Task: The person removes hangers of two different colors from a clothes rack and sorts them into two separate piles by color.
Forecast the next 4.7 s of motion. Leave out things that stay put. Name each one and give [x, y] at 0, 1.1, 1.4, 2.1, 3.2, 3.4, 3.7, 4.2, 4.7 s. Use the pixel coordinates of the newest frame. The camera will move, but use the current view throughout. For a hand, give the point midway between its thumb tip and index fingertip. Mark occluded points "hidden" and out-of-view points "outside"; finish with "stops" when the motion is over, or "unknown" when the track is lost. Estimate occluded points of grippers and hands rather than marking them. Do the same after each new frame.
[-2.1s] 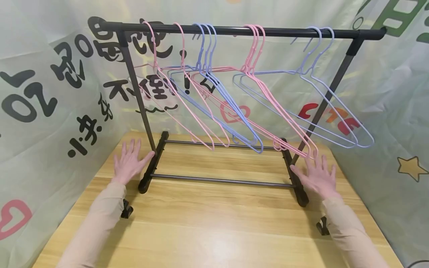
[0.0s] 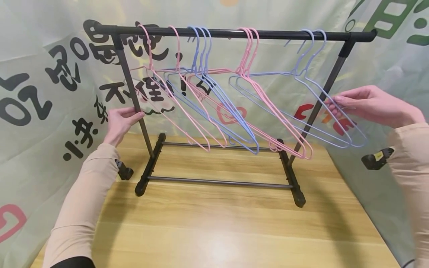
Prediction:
blue wire hanger: [303, 98] [312, 93] [322, 92] [333, 83] [302, 143] [296, 155] [288, 164] [276, 177] [272, 183]
right hand: [338, 107] [343, 97] [352, 96] [365, 88] [328, 151] [319, 159] [311, 169] [301, 183] [296, 192]

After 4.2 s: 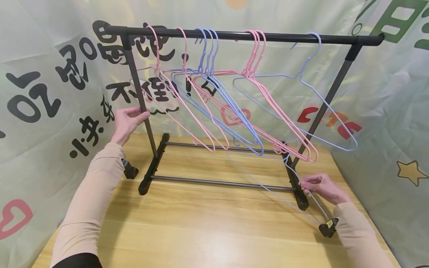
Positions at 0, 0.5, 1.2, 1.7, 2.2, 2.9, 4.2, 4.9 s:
blue wire hanger: [280, 179] [276, 185] stops
blue wire hanger: [297, 100] [297, 100] [297, 100] [297, 100] [297, 100] [297, 100] [297, 101] [309, 91]
right hand: [305, 186] [299, 194] [297, 197] [296, 198] [311, 180] [347, 124] [332, 112] [346, 102]

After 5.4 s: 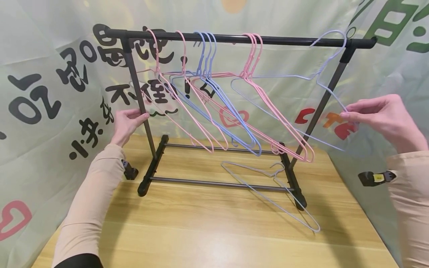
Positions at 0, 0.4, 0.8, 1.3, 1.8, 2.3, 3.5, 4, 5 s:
blue wire hanger: [311, 100] [301, 125] [292, 143] [282, 162] [273, 177] [270, 183] [269, 187] stops
right hand: [347, 117] [334, 138] [322, 155] [309, 173] [300, 184] [296, 192] [295, 201] [296, 200] [297, 119]

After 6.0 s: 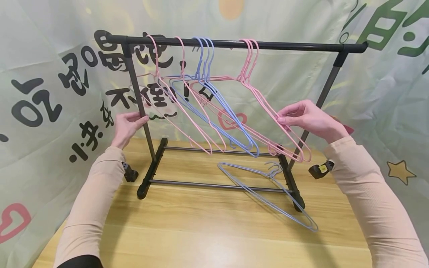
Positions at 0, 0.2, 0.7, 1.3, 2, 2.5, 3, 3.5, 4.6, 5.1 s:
pink wire hanger: [249, 109] [251, 108] [256, 106] [271, 108] [286, 111] [278, 130] [269, 146] [257, 161] [216, 175] [199, 179]
right hand: [282, 122] [282, 119] [286, 116] [305, 120] [321, 127] [312, 144] [300, 159] [286, 171] [244, 184] [227, 187]

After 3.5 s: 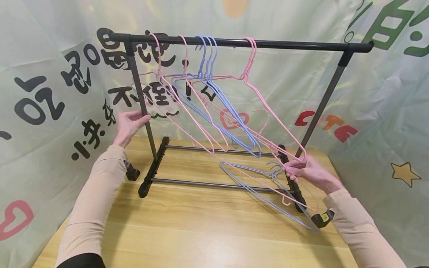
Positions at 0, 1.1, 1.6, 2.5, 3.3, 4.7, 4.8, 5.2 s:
pink wire hanger: [259, 161] [218, 175] [200, 179] [188, 183] [184, 184] stops
right hand: [289, 172] [246, 184] [229, 186] [213, 190] [211, 190] [299, 129] [299, 123] [284, 112]

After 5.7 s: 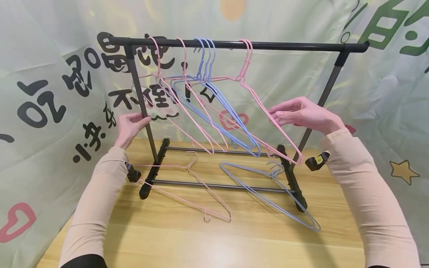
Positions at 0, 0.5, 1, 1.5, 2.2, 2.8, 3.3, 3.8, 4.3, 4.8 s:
pink wire hanger: [245, 109] [246, 109] [249, 108] [256, 103] [272, 97] [279, 111] [271, 133] [260, 150] [243, 166] [221, 172]
right hand: [276, 115] [274, 115] [274, 115] [281, 110] [302, 108] [310, 123] [300, 141] [289, 158] [271, 172] [250, 180]

